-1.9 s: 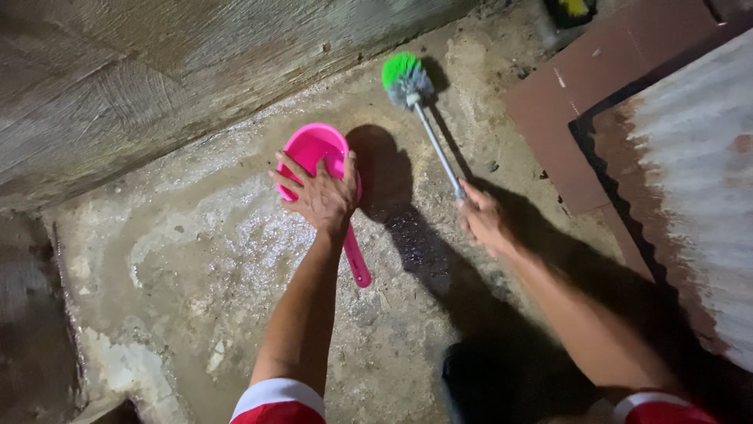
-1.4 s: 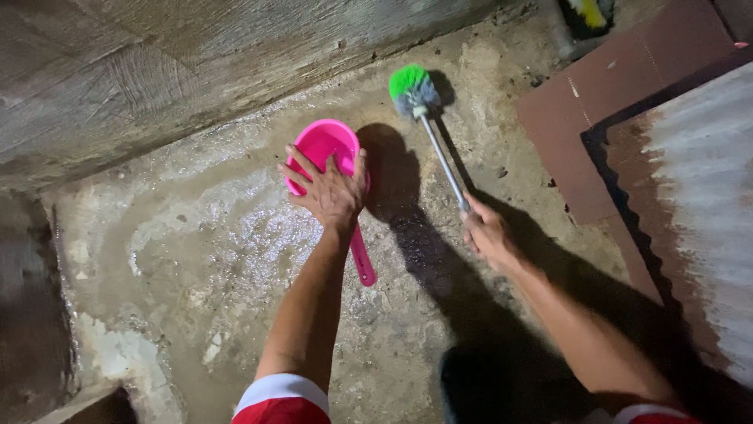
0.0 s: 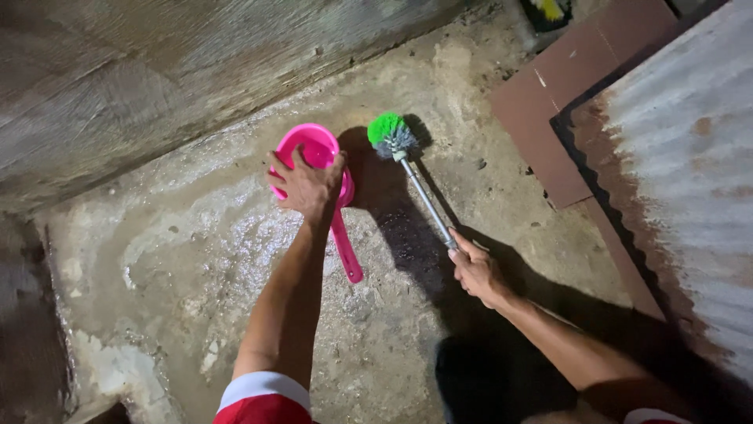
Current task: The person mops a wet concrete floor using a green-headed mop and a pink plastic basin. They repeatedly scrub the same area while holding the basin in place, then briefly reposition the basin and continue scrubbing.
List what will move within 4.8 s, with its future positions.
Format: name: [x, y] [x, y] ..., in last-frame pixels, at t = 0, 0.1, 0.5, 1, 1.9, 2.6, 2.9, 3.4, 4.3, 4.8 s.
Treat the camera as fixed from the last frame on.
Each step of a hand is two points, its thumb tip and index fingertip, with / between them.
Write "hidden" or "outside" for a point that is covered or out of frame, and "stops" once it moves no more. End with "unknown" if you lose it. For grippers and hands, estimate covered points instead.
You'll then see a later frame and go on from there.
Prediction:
green and grey long-handled scrub brush: [407, 167] [402, 160] [369, 119] [381, 139] [368, 122] [387, 123] [387, 129] [365, 125] [352, 124] [367, 169]
pink plastic basin with handle: [309, 166] [306, 172] [278, 177] stops
left hand: [339, 156]/[301, 145] [334, 159]/[295, 148] [305, 164]/[264, 157] [305, 165]/[276, 166] [303, 160]/[268, 163] [302, 161]/[265, 164] [300, 161]/[265, 163] [304, 162]/[269, 163] [305, 162]/[271, 163] [310, 166]/[265, 165]
right hand: [453, 253]/[452, 233] [448, 242]/[447, 222] [421, 194]/[419, 170] [425, 221]/[425, 202] [413, 202]/[416, 182] [425, 206]/[429, 187] [429, 214]/[430, 196] [412, 205]/[415, 187] [403, 200]/[405, 182] [423, 246]/[422, 227]

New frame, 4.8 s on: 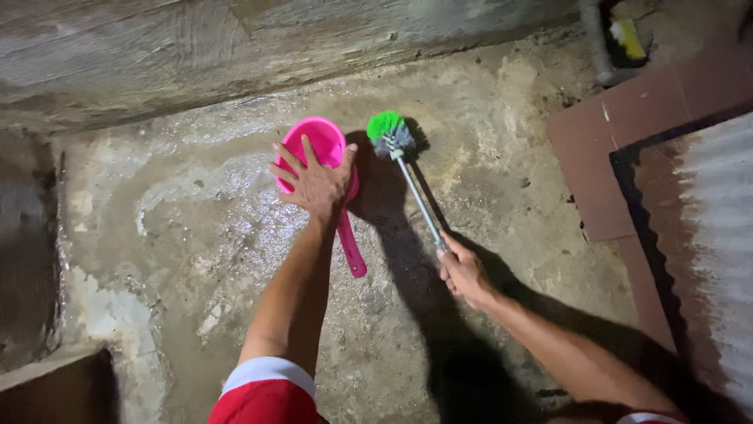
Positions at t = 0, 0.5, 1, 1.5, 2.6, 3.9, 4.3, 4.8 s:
green and grey long-handled scrub brush: [402, 165] [390, 149] [364, 147] [366, 178] [341, 141] [345, 187] [334, 128] [344, 173]
pink plastic basin with handle: [316, 159] [302, 177] [253, 157] [261, 160] [250, 162] [241, 167] [239, 167] [236, 174]
left hand: [351, 149]/[305, 138] [327, 165]/[283, 155] [289, 152]/[244, 136] [294, 157]/[255, 144] [279, 155]/[242, 142] [264, 148]/[233, 141] [263, 151]/[229, 142] [268, 165]/[230, 150]
right hand: [442, 251]/[443, 233] [428, 237]/[426, 214] [422, 216]/[417, 197] [390, 270]/[398, 249] [374, 229]/[379, 205] [376, 279]/[383, 258] [373, 206]/[377, 188] [377, 259]/[382, 235]

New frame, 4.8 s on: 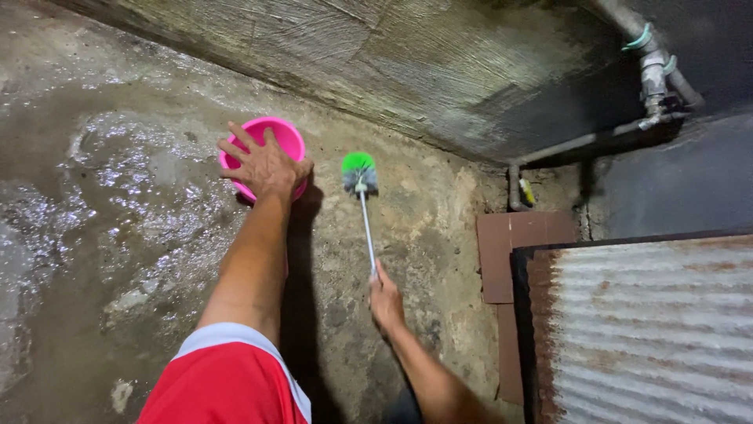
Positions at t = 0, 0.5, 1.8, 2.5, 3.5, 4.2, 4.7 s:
green and grey long-handled scrub brush: [362, 200] [352, 196] [342, 160] [331, 158] [329, 189] [319, 174] [310, 173]
pink plastic basin with handle: [265, 158] [254, 154] [256, 156] [253, 157] [245, 156] [225, 159] [224, 160]
left hand: [307, 165]/[269, 134] [293, 159]/[264, 129] [292, 153]/[260, 132] [293, 154]/[260, 133] [286, 161]/[249, 130] [268, 158]/[228, 129] [270, 156]/[234, 124]
right hand: [370, 280]/[372, 262] [362, 278]/[363, 260] [355, 240]/[355, 223] [346, 239]/[348, 222] [343, 272]/[343, 255] [336, 256]/[337, 241] [333, 252]/[334, 238]

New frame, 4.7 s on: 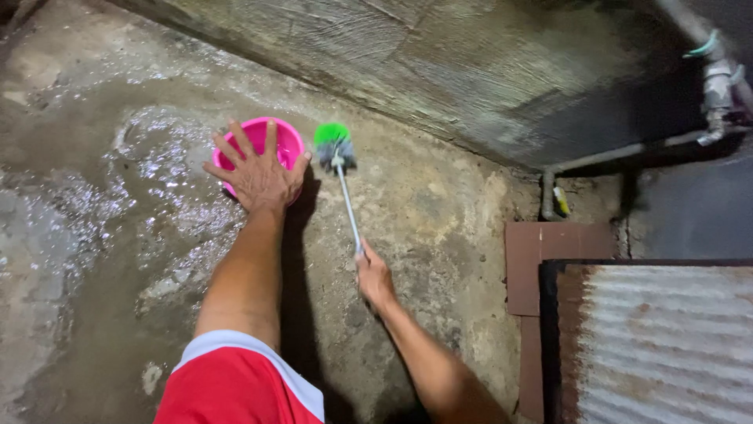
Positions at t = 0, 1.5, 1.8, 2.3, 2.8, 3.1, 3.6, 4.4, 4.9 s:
green and grey long-handled scrub brush: [341, 174] [349, 176] [351, 164] [353, 177] [354, 212] [355, 176] [356, 209] [359, 211] [363, 158]
right hand: [360, 255]/[361, 241] [360, 258]/[361, 243] [363, 249]/[364, 231] [363, 259]/[364, 241] [371, 297]/[375, 278] [365, 255]/[367, 242] [372, 297]/[372, 277] [377, 295]/[380, 275] [371, 239]/[372, 223]

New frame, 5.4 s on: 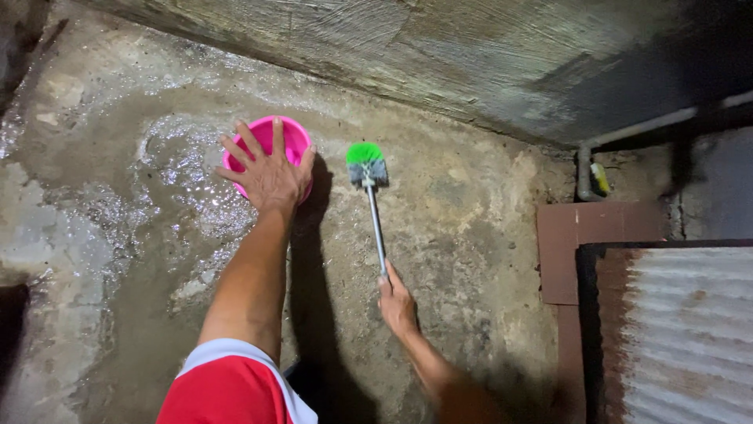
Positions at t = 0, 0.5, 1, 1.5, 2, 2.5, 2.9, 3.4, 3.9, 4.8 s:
green and grey long-handled scrub brush: [371, 194] [370, 186] [373, 156] [378, 207] [377, 170] [380, 188] [383, 182] [384, 176] [385, 209] [387, 208]
pink plastic basin with handle: [268, 159] [272, 158] [273, 160] [276, 163] [275, 167] stops
right hand: [384, 283]/[385, 265] [381, 274]/[382, 254] [381, 241]/[381, 225] [392, 296]/[393, 276] [387, 255]/[388, 239] [390, 277]/[391, 259] [395, 269]/[395, 253] [392, 262]/[394, 245] [399, 296]/[401, 278] [401, 296]/[402, 280]

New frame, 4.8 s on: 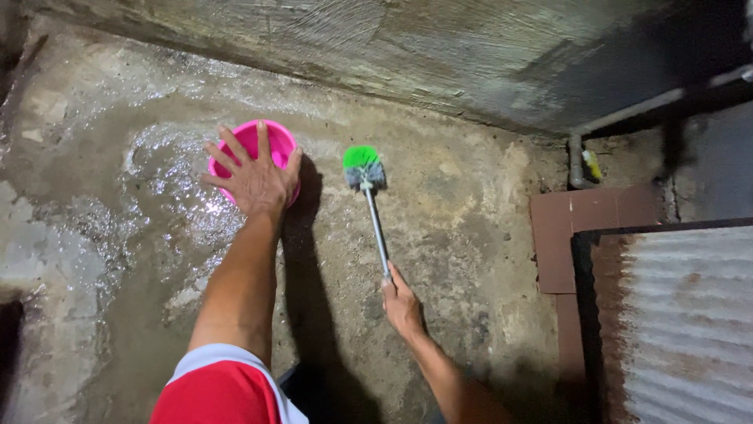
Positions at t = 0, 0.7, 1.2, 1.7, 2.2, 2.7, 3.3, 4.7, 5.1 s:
green and grey long-handled scrub brush: [369, 197] [374, 194] [372, 140] [373, 200] [364, 164] [374, 169] [377, 202] [341, 151] [336, 156]
left hand: [295, 150]/[260, 128] [295, 152]/[260, 129] [298, 151]/[263, 127] [296, 150]/[262, 127] [295, 150]/[260, 126] [297, 152]/[263, 126] [297, 150]/[262, 127] [347, 219]/[339, 203] [353, 228]/[352, 233]
right hand: [386, 284]/[388, 268] [390, 284]/[390, 266] [382, 221]/[386, 207] [387, 290]/[390, 271] [377, 249]/[379, 234] [384, 253]/[386, 238] [391, 292]/[393, 274] [363, 235]/[362, 224] [358, 248]/[355, 233]

